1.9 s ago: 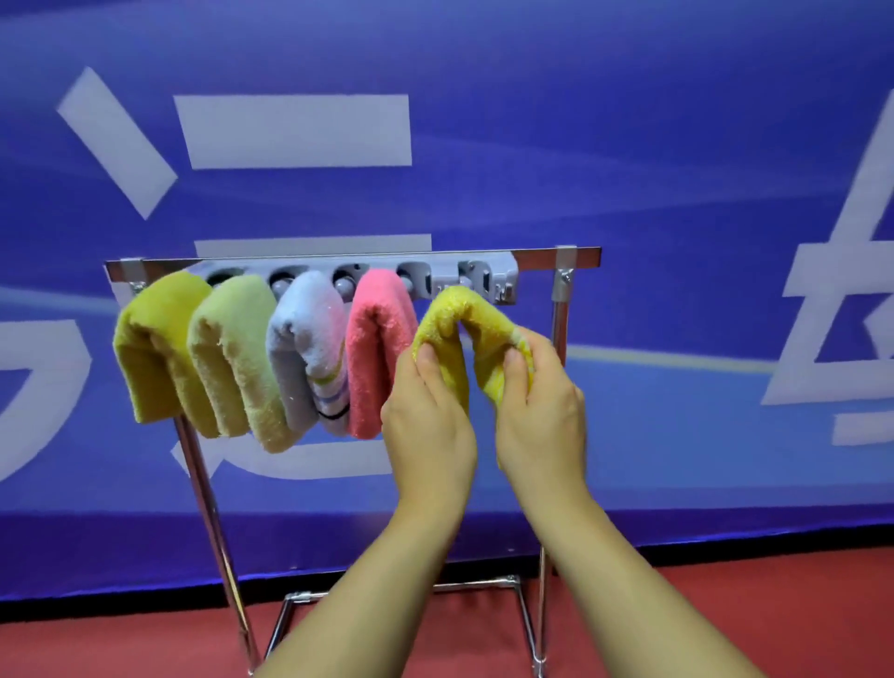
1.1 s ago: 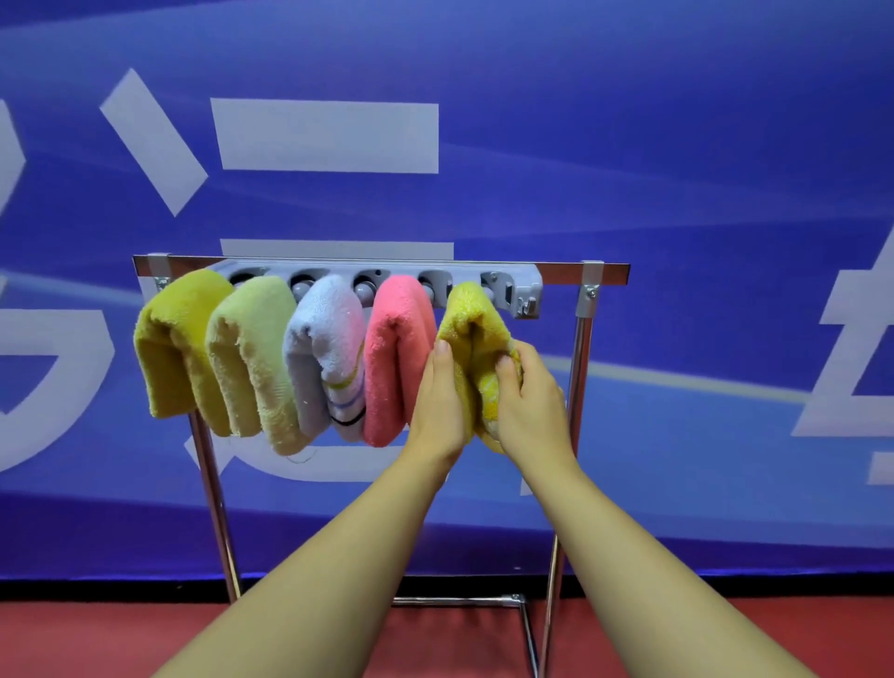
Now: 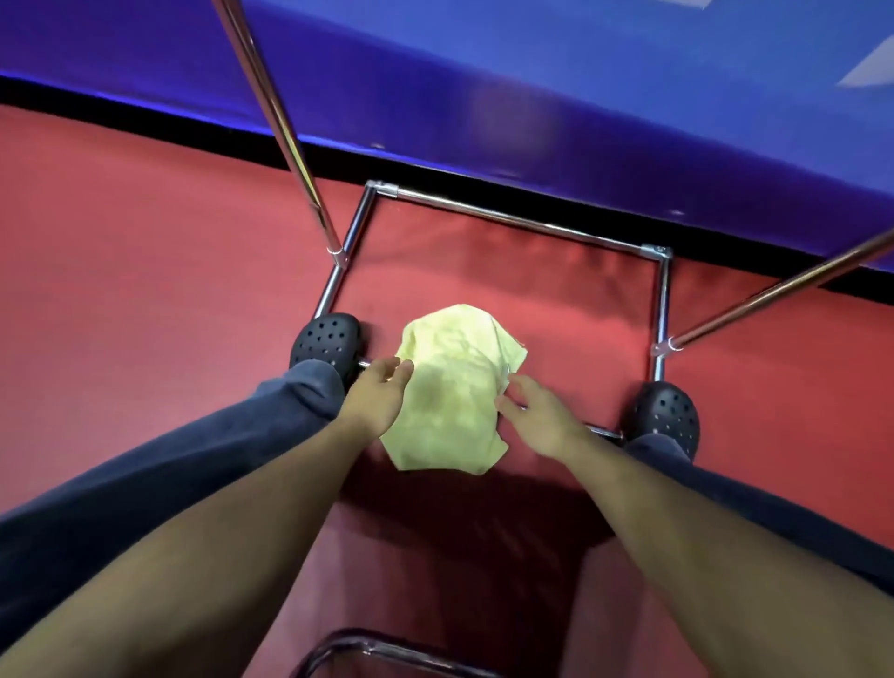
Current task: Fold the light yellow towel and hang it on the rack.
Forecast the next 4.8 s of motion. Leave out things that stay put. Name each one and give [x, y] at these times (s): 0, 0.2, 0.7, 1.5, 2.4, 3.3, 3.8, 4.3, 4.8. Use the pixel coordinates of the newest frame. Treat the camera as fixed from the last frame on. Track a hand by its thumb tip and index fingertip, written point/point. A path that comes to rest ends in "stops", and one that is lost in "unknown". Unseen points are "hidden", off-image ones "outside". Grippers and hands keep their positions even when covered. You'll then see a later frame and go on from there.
light yellow towel: [451, 391] [448, 388] [449, 387] [545, 374] hidden hidden hidden hidden hidden
left hand: [411, 361]/[402, 363] [394, 372]/[387, 386] [420, 373]/[417, 390] [431, 297]/[472, 299] unknown
right hand: [491, 395]/[502, 378] [484, 380]/[495, 379] [477, 380]/[476, 380] [748, 311]/[771, 204] unknown

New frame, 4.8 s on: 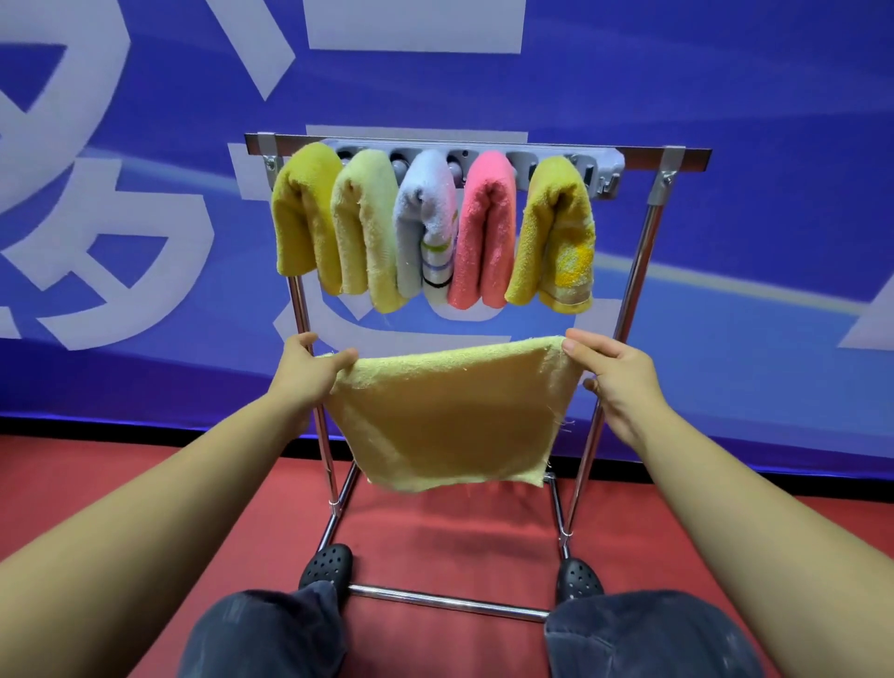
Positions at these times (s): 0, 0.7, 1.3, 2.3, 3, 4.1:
light yellow towel: [450, 417] [459, 423] [456, 430] [451, 403] [459, 453] [459, 504]
left hand: [357, 350]/[323, 340] [347, 361]/[341, 351] [336, 352]/[332, 355] [315, 335]/[319, 339] [369, 382]/[370, 391] [444, 381]/[463, 394]
right hand: [564, 342]/[565, 333] [574, 381]/[578, 366] [579, 382]/[582, 386] [600, 359]/[591, 361] [551, 394]/[548, 403] [458, 399]/[460, 396]

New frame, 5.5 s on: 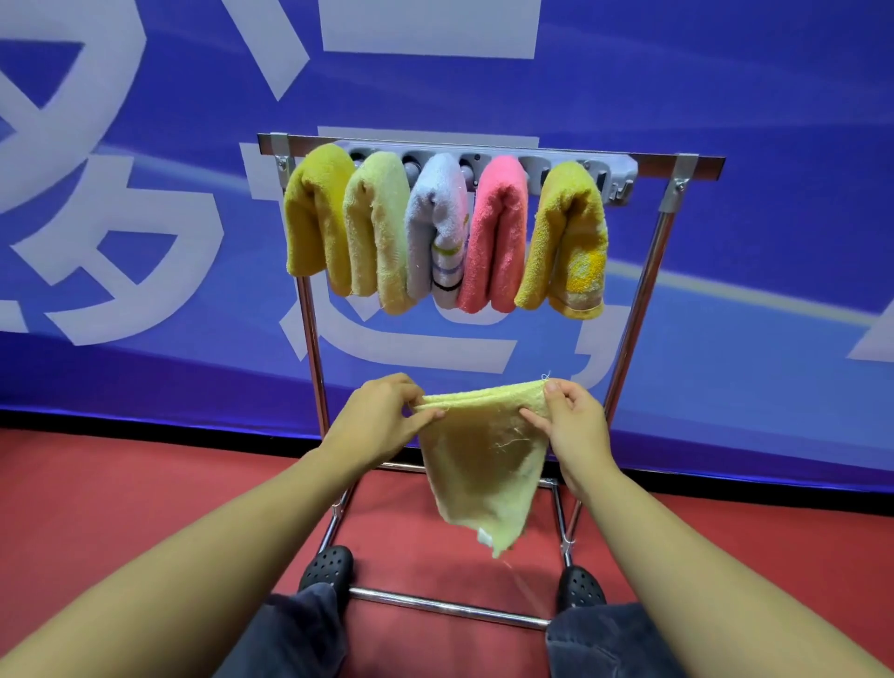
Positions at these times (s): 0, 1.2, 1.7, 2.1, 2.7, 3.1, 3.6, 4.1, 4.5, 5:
light yellow towel: [483, 461] [490, 477] [485, 470] [486, 495] [469, 507] [470, 510] [471, 506] [476, 480] [469, 454] [471, 463]
left hand: [443, 410]/[418, 414] [447, 453]/[498, 432] [441, 460]/[485, 420] [457, 449]/[468, 405] [465, 436]/[457, 435] [468, 435]/[456, 435] [446, 443]/[454, 438] [466, 401]/[445, 389] [482, 389]/[479, 385] [491, 366]/[493, 360]
right hand: [550, 384]/[540, 387] [548, 386]/[537, 388] [538, 393]/[529, 388] [520, 397]/[512, 395] [479, 422]/[472, 418] [471, 424]/[462, 424] [458, 437]/[467, 422] [502, 393]/[501, 386] [494, 379]/[486, 370] [504, 363]/[497, 350]

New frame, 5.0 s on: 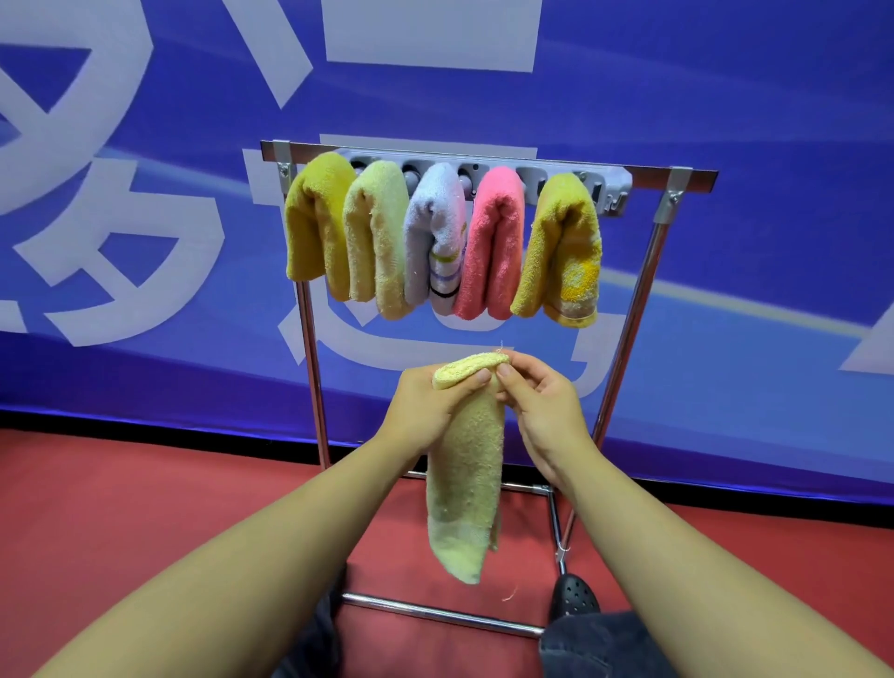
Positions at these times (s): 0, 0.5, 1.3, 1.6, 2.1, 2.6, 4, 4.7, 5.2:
light yellow towel: [465, 468] [465, 442] [468, 377] [468, 370] [470, 400] [452, 419] [486, 417] [486, 420] [471, 384]
left hand: [486, 373]/[488, 366] [492, 354]/[498, 346] [499, 230]/[501, 233] [502, 224]/[501, 226] [486, 271]/[486, 271] [405, 307]/[384, 319] [507, 384]/[501, 373] [507, 431]/[507, 399] [482, 396]/[477, 360]
right hand: [499, 370]/[492, 356] [454, 386]/[457, 369] [445, 486]/[454, 469] [443, 488]/[451, 465] [452, 424]/[457, 412] [456, 403]/[461, 322] [493, 339]/[492, 305] [484, 346]/[486, 344] [478, 334]/[479, 349]

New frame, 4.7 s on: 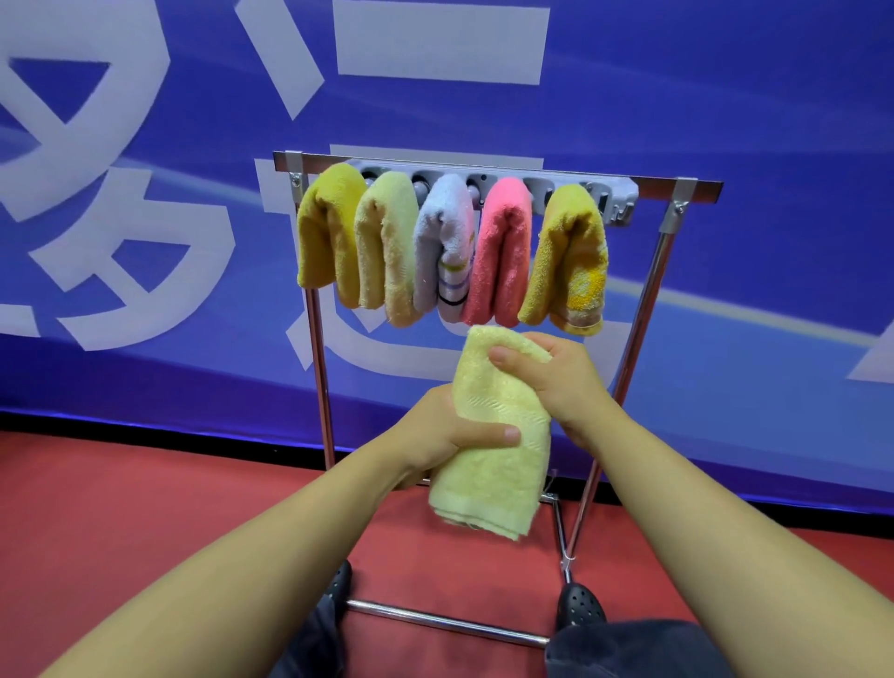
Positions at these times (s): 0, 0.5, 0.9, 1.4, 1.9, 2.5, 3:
light yellow towel: [494, 426] [479, 391] [513, 357] [672, 281] [688, 225] [635, 249] [636, 254]
left hand: [515, 438]/[515, 406] [490, 403]/[485, 368] [510, 317]/[527, 326] [651, 236]/[660, 285] [639, 191]/[643, 219] [603, 234]/[614, 249] [631, 271]/[633, 285]
right hand: [492, 354]/[494, 352] [487, 342]/[487, 357] [517, 319]/[510, 340] [696, 248]/[677, 259] [742, 218]/[714, 205] [672, 255]/[652, 247] [648, 277]/[650, 253]

